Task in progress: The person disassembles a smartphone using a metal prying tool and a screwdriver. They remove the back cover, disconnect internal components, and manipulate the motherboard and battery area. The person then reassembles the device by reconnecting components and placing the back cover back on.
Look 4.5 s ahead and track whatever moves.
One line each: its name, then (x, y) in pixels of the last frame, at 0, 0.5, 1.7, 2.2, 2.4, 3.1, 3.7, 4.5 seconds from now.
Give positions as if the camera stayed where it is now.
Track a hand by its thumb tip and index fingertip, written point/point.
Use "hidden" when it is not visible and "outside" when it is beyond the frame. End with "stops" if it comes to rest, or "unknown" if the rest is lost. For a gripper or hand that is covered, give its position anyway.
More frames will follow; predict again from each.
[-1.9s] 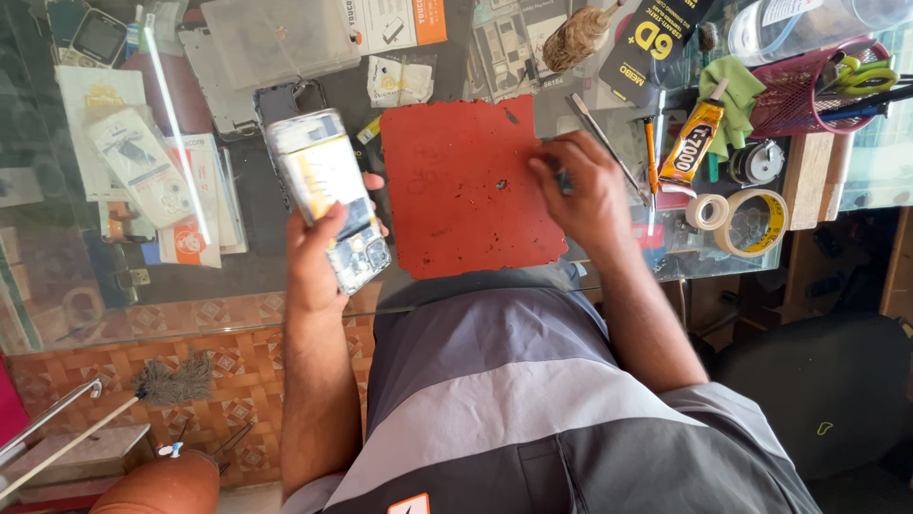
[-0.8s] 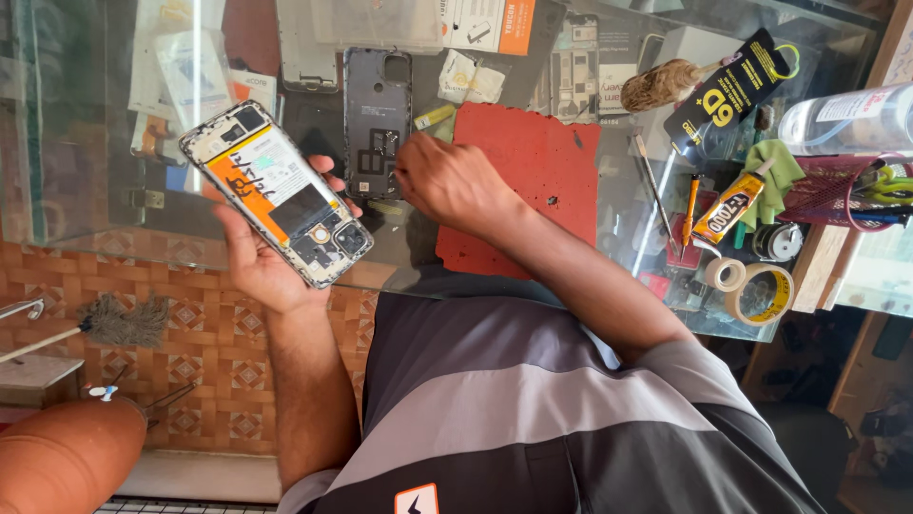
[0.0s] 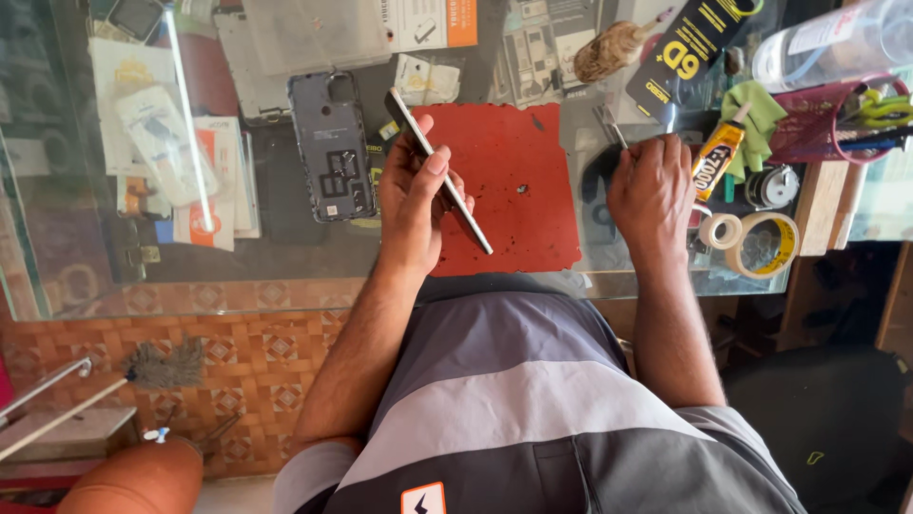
smartphone with exposed battery: (441, 171) (455, 158) (454, 150) (453, 149) (454, 147) (450, 144) (419, 146) (264, 163)
metal prying tool: (618, 136) (636, 216) (611, 223) (614, 216) (612, 219) (529, 280) (475, 255) (411, 86)
left hand: (441, 158)/(430, 121) (458, 146)/(444, 105) (464, 143)/(439, 114) (470, 142)/(438, 117) (470, 144)/(439, 118) (478, 141)/(440, 120) (460, 146)/(405, 116) (264, 164)/(217, 134)
right hand: (625, 155)/(638, 157) (634, 190)/(619, 190) (549, 200)/(548, 197) (535, 204)/(541, 191) (533, 206)/(537, 193) (521, 201)/(524, 220) (478, 211)/(492, 192) (413, 133)/(399, 136)

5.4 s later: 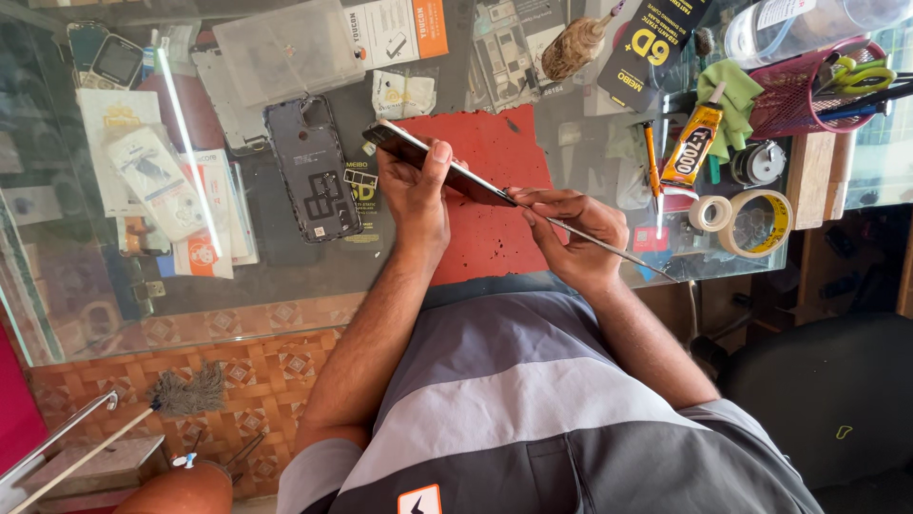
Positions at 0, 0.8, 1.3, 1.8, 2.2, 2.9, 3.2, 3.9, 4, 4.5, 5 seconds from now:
smartphone with exposed battery: (441, 164) (430, 161) (445, 172) (443, 179) (443, 179) (482, 213) (488, 211) (490, 208) (493, 205) (498, 221) (500, 220)
metal prying tool: (592, 240) (535, 258) (575, 234) (575, 251) (539, 258) (669, 265) (637, 320) (577, 312) (622, 291) (645, 304) (647, 310)
left hand: (442, 147)/(414, 136) (447, 144)/(416, 133) (464, 162)/(393, 119) (491, 189)/(419, 148) (495, 195)/(418, 157) (524, 223)/(461, 183) (527, 215)/(469, 189) (537, 216)/(473, 186) (537, 215)/(473, 186) (553, 243)/(499, 199) (553, 244)/(500, 199)
right hand: (528, 212)/(539, 214) (501, 190)/(508, 204) (520, 203)/(534, 199) (499, 199)/(521, 203) (496, 192)/(511, 197) (556, 224)/(569, 227) (550, 226)/(561, 238) (540, 215)/(541, 225) (534, 211)/(557, 221) (532, 236)/(549, 238) (541, 231)/(548, 236)

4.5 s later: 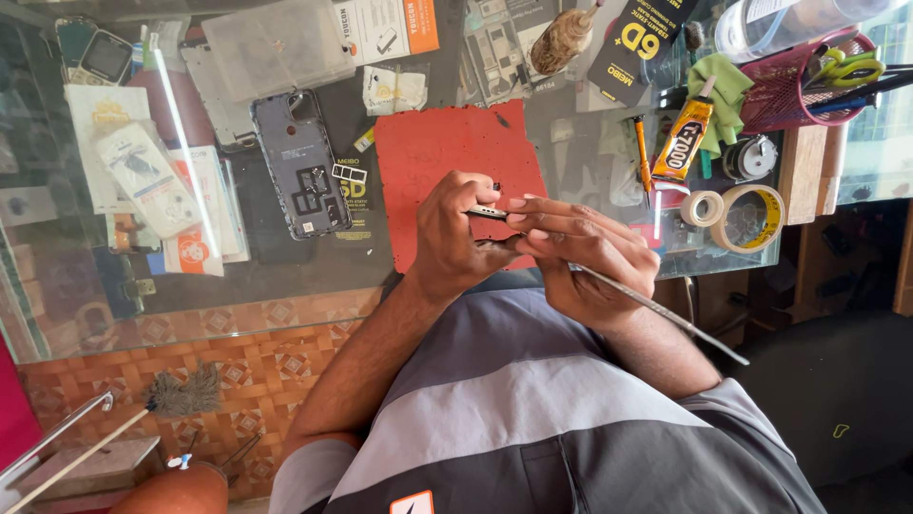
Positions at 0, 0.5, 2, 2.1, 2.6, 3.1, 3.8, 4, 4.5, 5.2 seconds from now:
smartphone with exposed battery: (488, 216) (491, 214) (480, 241) (477, 238) (452, 197) (454, 178) (446, 179) (454, 181) (454, 189) (445, 185)
metal prying tool: (635, 297) (638, 303) (638, 312) (638, 321) (628, 295) (616, 265) (558, 215) (571, 208) (559, 255) (498, 294)
left hand: (546, 238)/(489, 193) (546, 239)/(491, 193) (448, 220)/(500, 217) (460, 225)/(497, 194) (478, 256)/(451, 141) (487, 189)/(388, 120) (498, 197)/(405, 144) (500, 200)/(409, 142) (519, 211)/(421, 148) (483, 198)/(420, 161)
right hand: (521, 230)/(538, 232) (531, 225)/(538, 230) (522, 268)/(541, 271) (524, 282)/(549, 284) (534, 273)/(554, 270) (537, 227)/(551, 224) (527, 200)/(536, 203) (529, 202)/(533, 196) (485, 209)/(510, 215) (469, 209)/(473, 212)

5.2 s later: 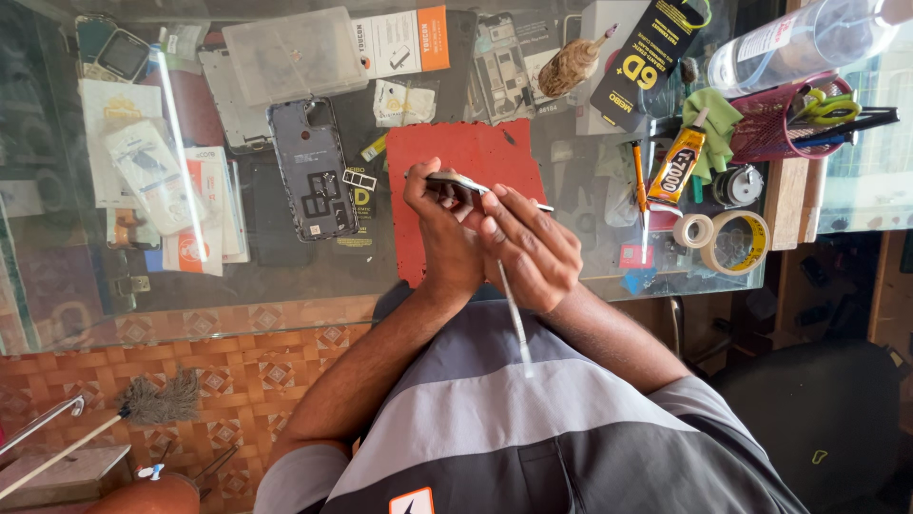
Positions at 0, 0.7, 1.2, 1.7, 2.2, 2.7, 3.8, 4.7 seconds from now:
smartphone with exposed battery: (459, 190) (471, 217) (505, 227) (510, 221) (511, 213) (463, 191) (478, 212) (497, 235)
metal prying tool: (509, 297) (601, 248) (672, 309) (650, 323) (595, 333) (619, 243) (612, 247) (585, 263)
phone inner midframe: hidden hidden hidden hidden hidden (493, 189) (566, 185) (598, 181)
left hand: (491, 207)/(435, 166) (518, 225)/(447, 179) (527, 232)/(498, 187) (530, 225)/(496, 191) (534, 229)/(498, 186) (494, 200)/(404, 102) (439, 166)/(489, 121) (488, 223)/(507, 154)
right hand: (485, 213)/(490, 216) (548, 241)/(569, 231) (555, 251)/(569, 250) (555, 240)/(571, 254) (536, 231)/(546, 234) (580, 213)/(578, 197) (581, 223)/(582, 205) (542, 239)/(561, 220)

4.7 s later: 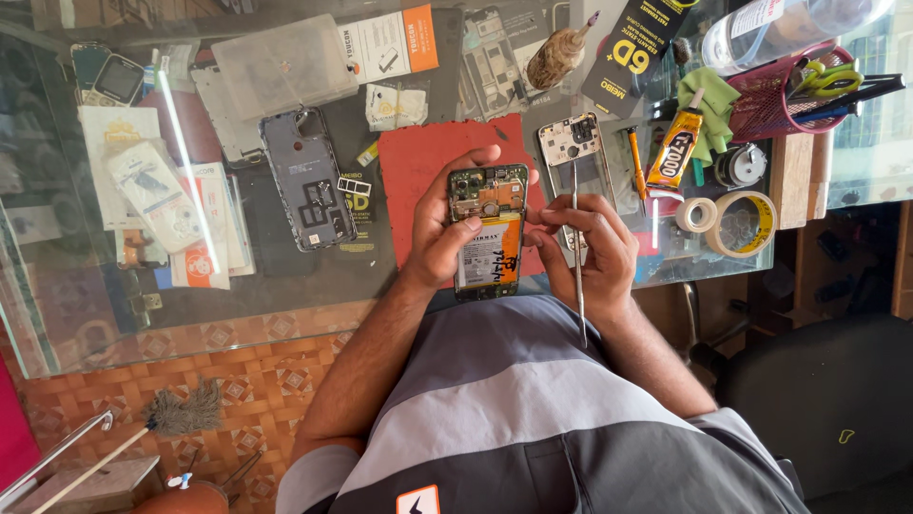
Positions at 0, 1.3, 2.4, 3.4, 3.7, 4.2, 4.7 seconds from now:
smartphone with exposed battery: (488, 231) (493, 242) (495, 236) (474, 229) (484, 231) (485, 237) (513, 244)
metal prying tool: (578, 253) (581, 249) (577, 237) (533, 246) (513, 252) (513, 251) (576, 267)
left hand: (478, 220)/(491, 150) (475, 235)/(494, 173) (482, 227)/(495, 179) (413, 191)/(475, 158) (423, 198)/(486, 160) (430, 203)/(489, 163) (443, 262)/(510, 178)
right hand: (534, 231)/(550, 212) (536, 227)/(547, 196) (528, 228)/(546, 194) (497, 226)/(503, 216) (487, 231)/(488, 220) (494, 236)/(486, 226) (508, 267)/(534, 181)

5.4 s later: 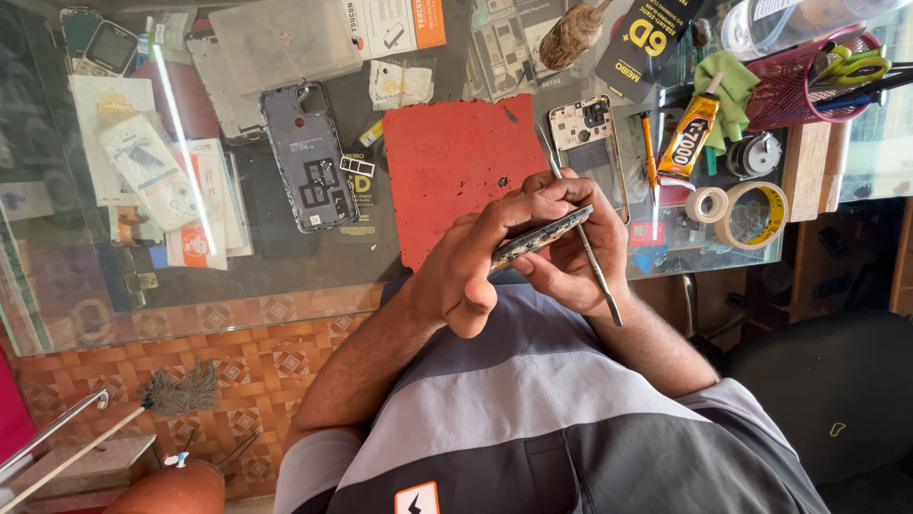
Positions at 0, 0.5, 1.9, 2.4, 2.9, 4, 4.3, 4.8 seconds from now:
smartphone with exposed battery: (539, 238) (538, 232) (499, 213) (520, 213) (461, 201) (456, 216) stops
metal prying tool: (582, 231) (582, 242) (571, 235) (597, 230) (597, 162) (583, 146) stops
left hand: (477, 298)/(547, 208) (489, 288)/(540, 196) (484, 209)/(491, 181) (509, 217)/(511, 194) (441, 182)/(449, 163) (447, 180)/(442, 170) (451, 182)/(440, 174) (453, 186)/(441, 181)
right hand: (518, 264)/(539, 198) (518, 259)/(541, 204) (525, 214)/(538, 186) (551, 202)/(565, 199) (589, 159)/(578, 145) (486, 232)/(485, 220) (489, 214)/(490, 219) (488, 218)/(498, 220)

